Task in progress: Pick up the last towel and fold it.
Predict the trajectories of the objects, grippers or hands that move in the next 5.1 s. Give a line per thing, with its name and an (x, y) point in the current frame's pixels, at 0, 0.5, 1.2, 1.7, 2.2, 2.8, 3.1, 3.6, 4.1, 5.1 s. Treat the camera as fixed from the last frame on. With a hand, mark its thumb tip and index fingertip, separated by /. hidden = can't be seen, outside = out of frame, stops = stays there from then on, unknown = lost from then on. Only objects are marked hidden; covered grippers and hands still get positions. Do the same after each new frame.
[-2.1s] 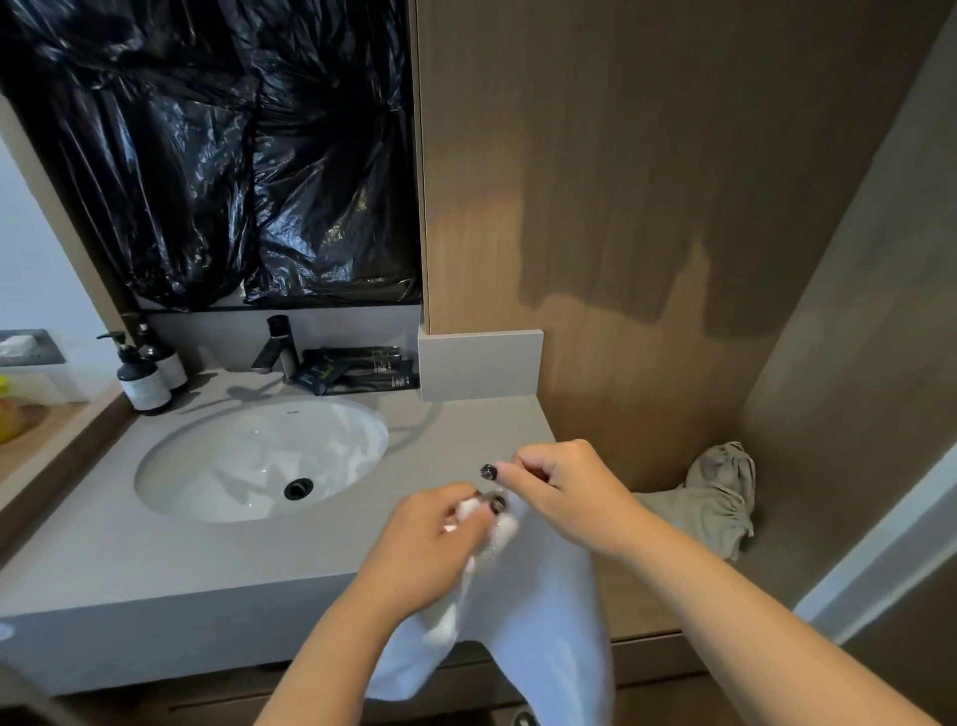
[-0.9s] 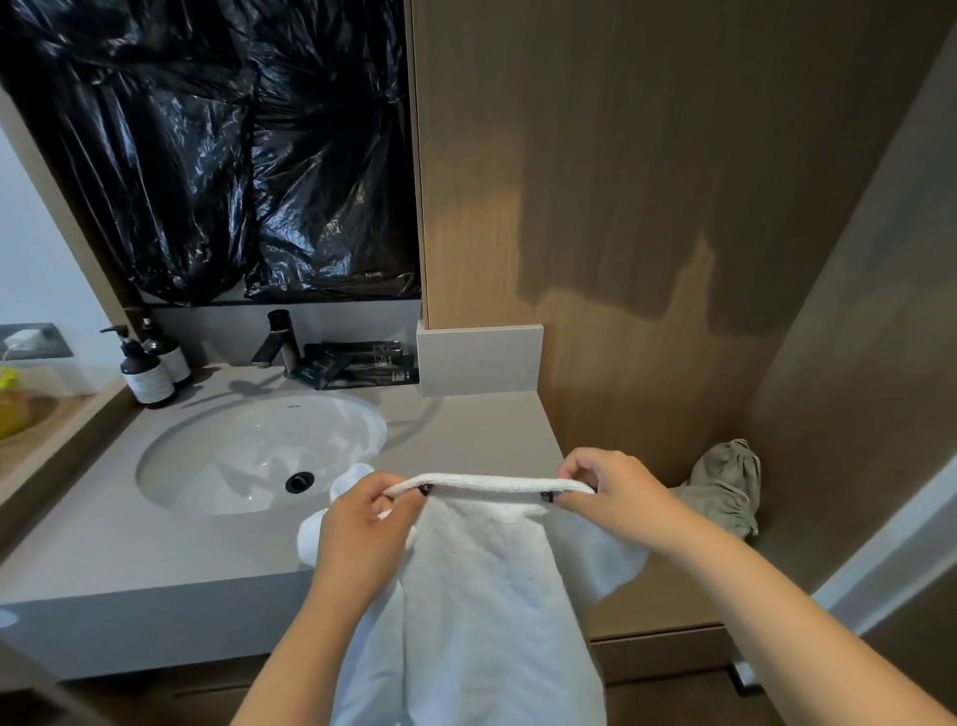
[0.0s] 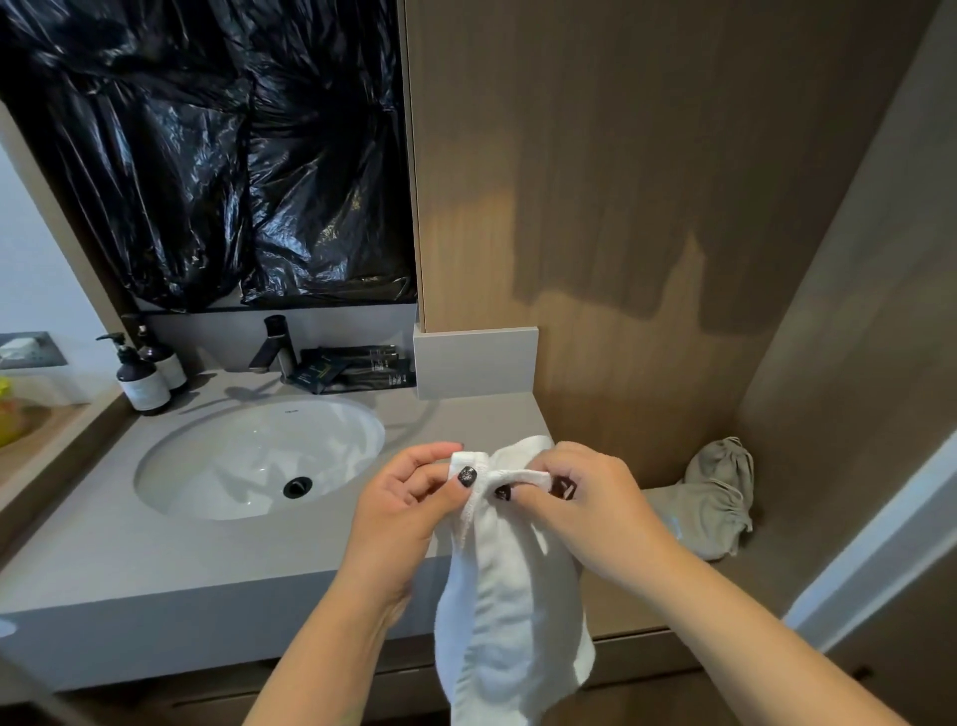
white hand towel: (511, 584) (459, 596) (461, 592) (453, 597) (498, 564) (536, 564) (523, 553) (518, 563) (519, 602) (436, 514)
left hand: (467, 483)/(462, 452) (466, 478)/(462, 463) (462, 484)/(463, 461) (467, 491)/(448, 476) (496, 572)/(454, 584) (401, 567)/(369, 583) (378, 531)/(353, 564) (349, 493)/(356, 492) (362, 555)/(343, 544) (320, 440)/(320, 434)
right hand: (509, 491)/(523, 505) (477, 485)/(502, 510) (478, 471)/(487, 490) (480, 455)/(477, 461) (540, 400)/(537, 406) (643, 405)/(640, 416) (677, 414)/(673, 425) (688, 434)/(680, 446) (651, 445)/(634, 454) (537, 437)/(535, 437)

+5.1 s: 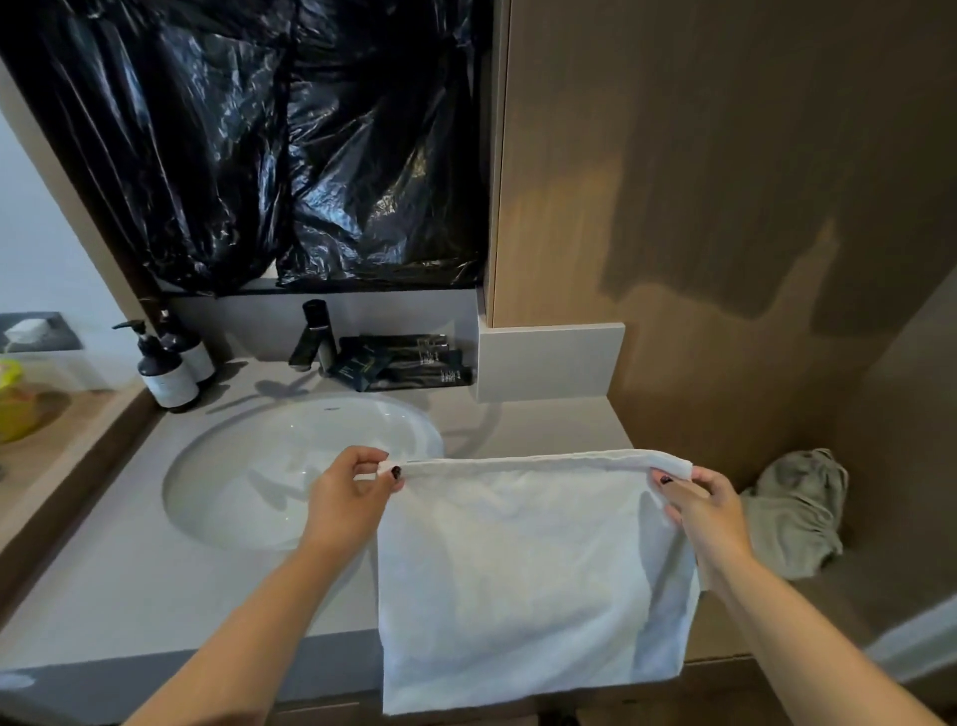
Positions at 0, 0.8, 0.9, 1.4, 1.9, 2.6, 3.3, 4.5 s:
white hand towel: (532, 572) (551, 527) (553, 525) (542, 514) (545, 500) stops
left hand: (385, 469)/(385, 462) (452, 474)/(417, 438) (471, 475)/(433, 431) (506, 483)/(484, 443) (507, 457)/(485, 424) (526, 515)/(502, 477) (521, 512)/(496, 474) (463, 586)/(444, 535)
right hand: (651, 474)/(652, 476) (619, 450)/(627, 429) (606, 456)/(618, 418) (553, 469)/(555, 436) (557, 445)/(557, 416) (560, 513)/(552, 488) (539, 524)/(537, 488) (590, 550)/(596, 505)

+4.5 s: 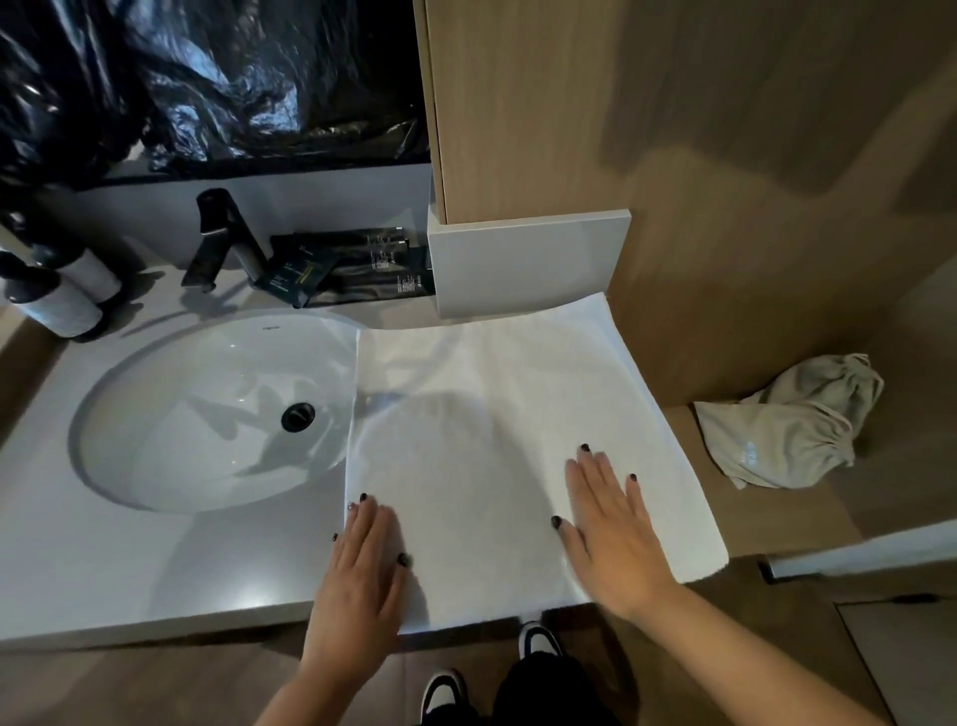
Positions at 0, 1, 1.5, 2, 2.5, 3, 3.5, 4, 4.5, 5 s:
white hand towel: (511, 457) (497, 472) (490, 480) (498, 477) (525, 515) (513, 465) (494, 422) (494, 423) (494, 420) (501, 419)
left hand: (405, 556)/(384, 499) (366, 602)/(373, 620) (327, 592)/(321, 563) (330, 627)/(325, 579) (326, 639)/(317, 637) (321, 444)/(328, 452) (358, 364)/(365, 375) (360, 360)/(369, 376) (369, 356)/(371, 371) (362, 354)/(367, 367)
right hand: (558, 512)/(572, 454) (429, 595)/(437, 580) (609, 574)/(624, 564) (698, 571)/(689, 519) (748, 607)/(737, 596) (705, 419)/(710, 433) (616, 352)/(635, 370) (619, 359)/(628, 363) (627, 360)/(638, 363) (628, 353)/(634, 356)

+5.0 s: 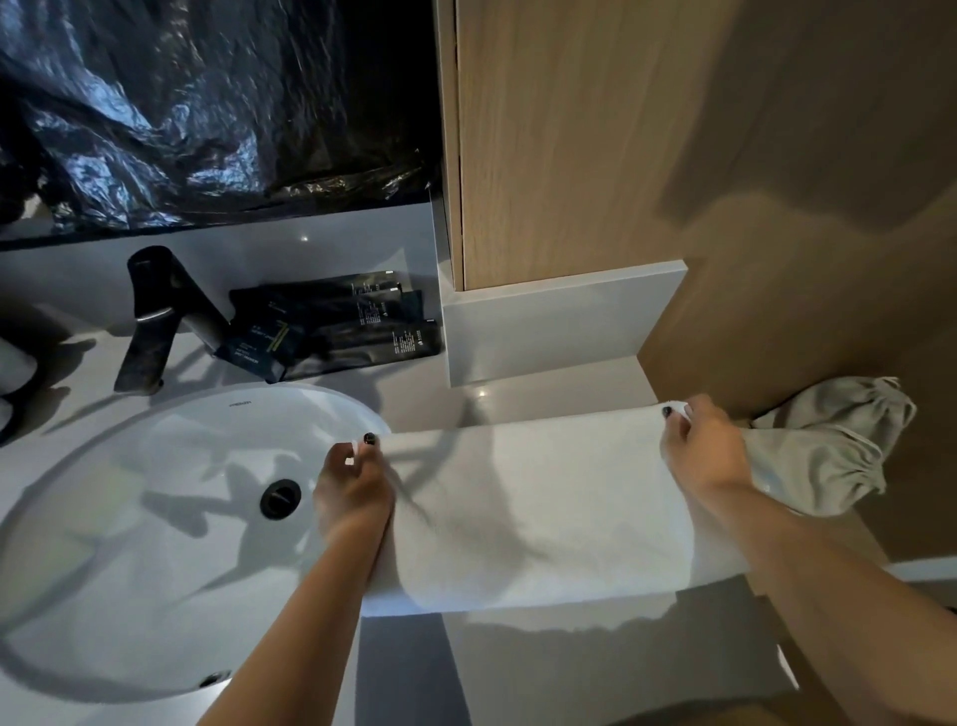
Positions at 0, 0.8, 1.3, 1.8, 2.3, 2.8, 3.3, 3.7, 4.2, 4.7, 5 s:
white hand towel: (535, 509) (541, 510) (541, 510) (548, 514) (542, 571) (563, 683) (557, 660) (540, 623) (525, 599) stops
left hand: (361, 443)/(367, 455) (475, 506)/(432, 435) (498, 535)/(469, 467) (495, 563)/(459, 487) (489, 661)/(420, 568) outside/(445, 725) outside (356, 675)/(331, 706) (344, 597)/(315, 643) (501, 614)/(475, 542) (471, 621)/(452, 556)
right hand: (675, 418)/(684, 423) (568, 475)/(589, 412) (565, 503)/(552, 450) (623, 536)/(653, 466) (671, 579)/(662, 517) (736, 702)/(681, 633) (727, 632)/(717, 626) (689, 527)/(699, 515) (679, 491)/(699, 516) (616, 535)/(597, 467) (553, 586)/(546, 505)

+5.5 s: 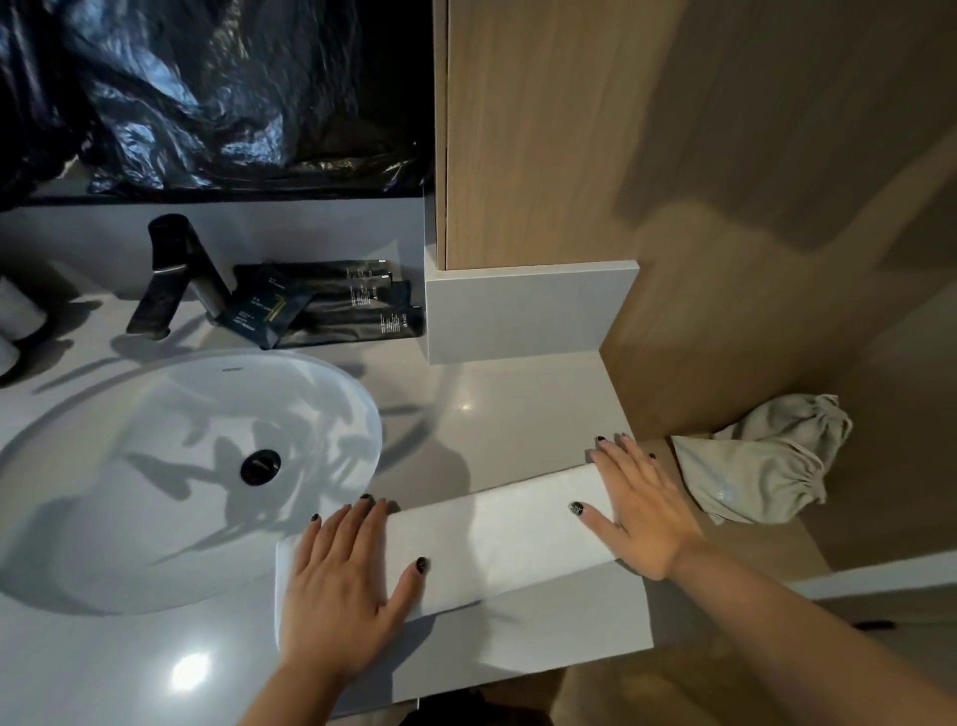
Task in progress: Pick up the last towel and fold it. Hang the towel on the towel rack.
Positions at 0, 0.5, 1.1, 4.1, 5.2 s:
white hand towel: (481, 542) (492, 557) (539, 666) hidden hidden
left hand: (414, 566)/(384, 520) (403, 570)/(362, 533) (490, 658)/(412, 539) unknown
right hand: (580, 499)/(591, 445) (593, 521)/(615, 483) (659, 566)/(680, 519) unknown

